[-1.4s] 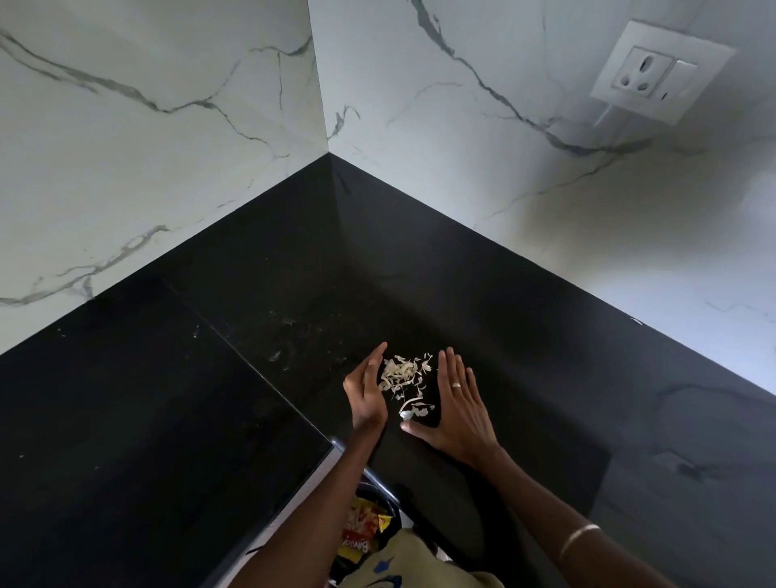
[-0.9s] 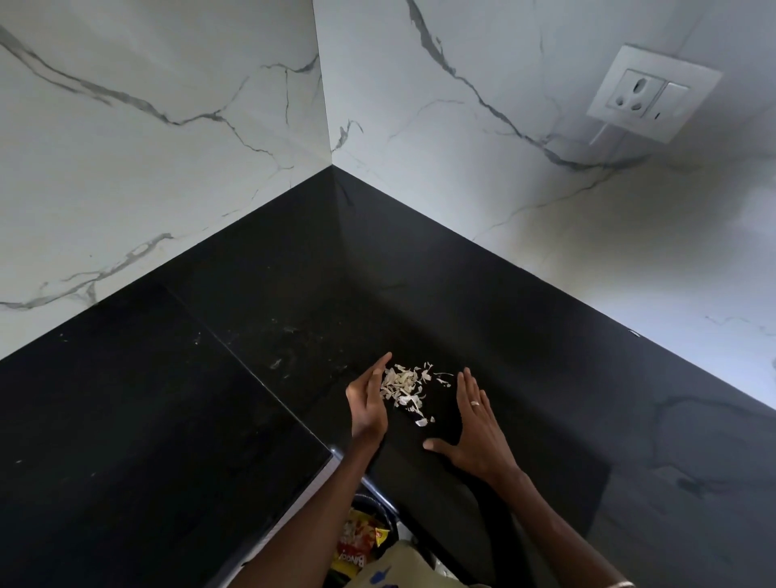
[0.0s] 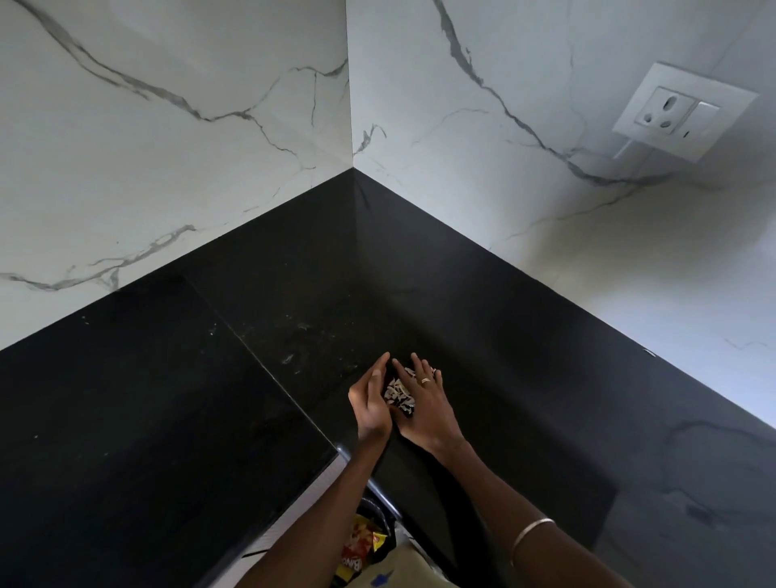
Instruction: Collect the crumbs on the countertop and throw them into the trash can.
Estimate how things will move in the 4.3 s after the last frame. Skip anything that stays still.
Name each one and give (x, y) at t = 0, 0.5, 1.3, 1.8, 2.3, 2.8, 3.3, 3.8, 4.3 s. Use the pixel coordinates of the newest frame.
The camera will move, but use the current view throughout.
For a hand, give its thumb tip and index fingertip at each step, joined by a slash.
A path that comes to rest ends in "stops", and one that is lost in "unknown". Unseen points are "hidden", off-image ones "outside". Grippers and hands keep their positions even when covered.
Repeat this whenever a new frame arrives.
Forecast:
pile of pale crumbs: (400, 395) (409, 391) (387, 399) (382, 412) (347, 423) (342, 434) (352, 434) (367, 424) (388, 427)
left hand: (379, 371)/(388, 357) (378, 369)/(388, 356) (373, 389)/(398, 369) (374, 392)/(396, 376) (335, 402)/(357, 385) (328, 414)/(348, 395) (340, 414)/(361, 396) (357, 405)/(382, 390) (380, 409)/(400, 397)
right hand: (388, 408)/(396, 358) (411, 418)/(396, 382) (392, 396)/(385, 390) (412, 384)/(398, 373) (422, 398)/(446, 366) (382, 400)/(386, 370) (431, 433)/(414, 404) (442, 413)/(428, 405) (395, 407)/(383, 406)

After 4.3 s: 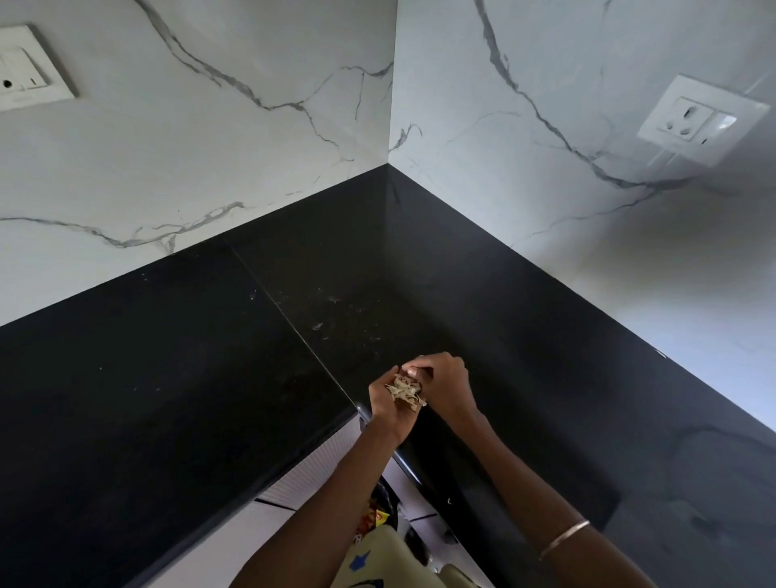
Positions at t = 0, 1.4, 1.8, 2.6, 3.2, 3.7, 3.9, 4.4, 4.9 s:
pile of pale crumbs: (405, 390) (357, 377) (373, 387) (397, 410) (371, 441) (359, 498) (355, 523) (341, 578) (348, 535)
left hand: (399, 373)/(419, 365) (351, 362)/(374, 352) (369, 368)/(392, 362) (391, 391)/(416, 384) (364, 420)/(395, 412) (356, 470)/(389, 466) (347, 495)/(381, 491) (329, 559)/(357, 539) (336, 538)/(346, 533)
right hand: (414, 370)/(403, 369) (421, 385)/(411, 368) (465, 424)/(445, 400) (455, 421)/(451, 400) (424, 447)/(421, 438) (363, 504)/(359, 494) (367, 527)/(365, 516) (373, 554)/(364, 531) (356, 529)/(348, 528)

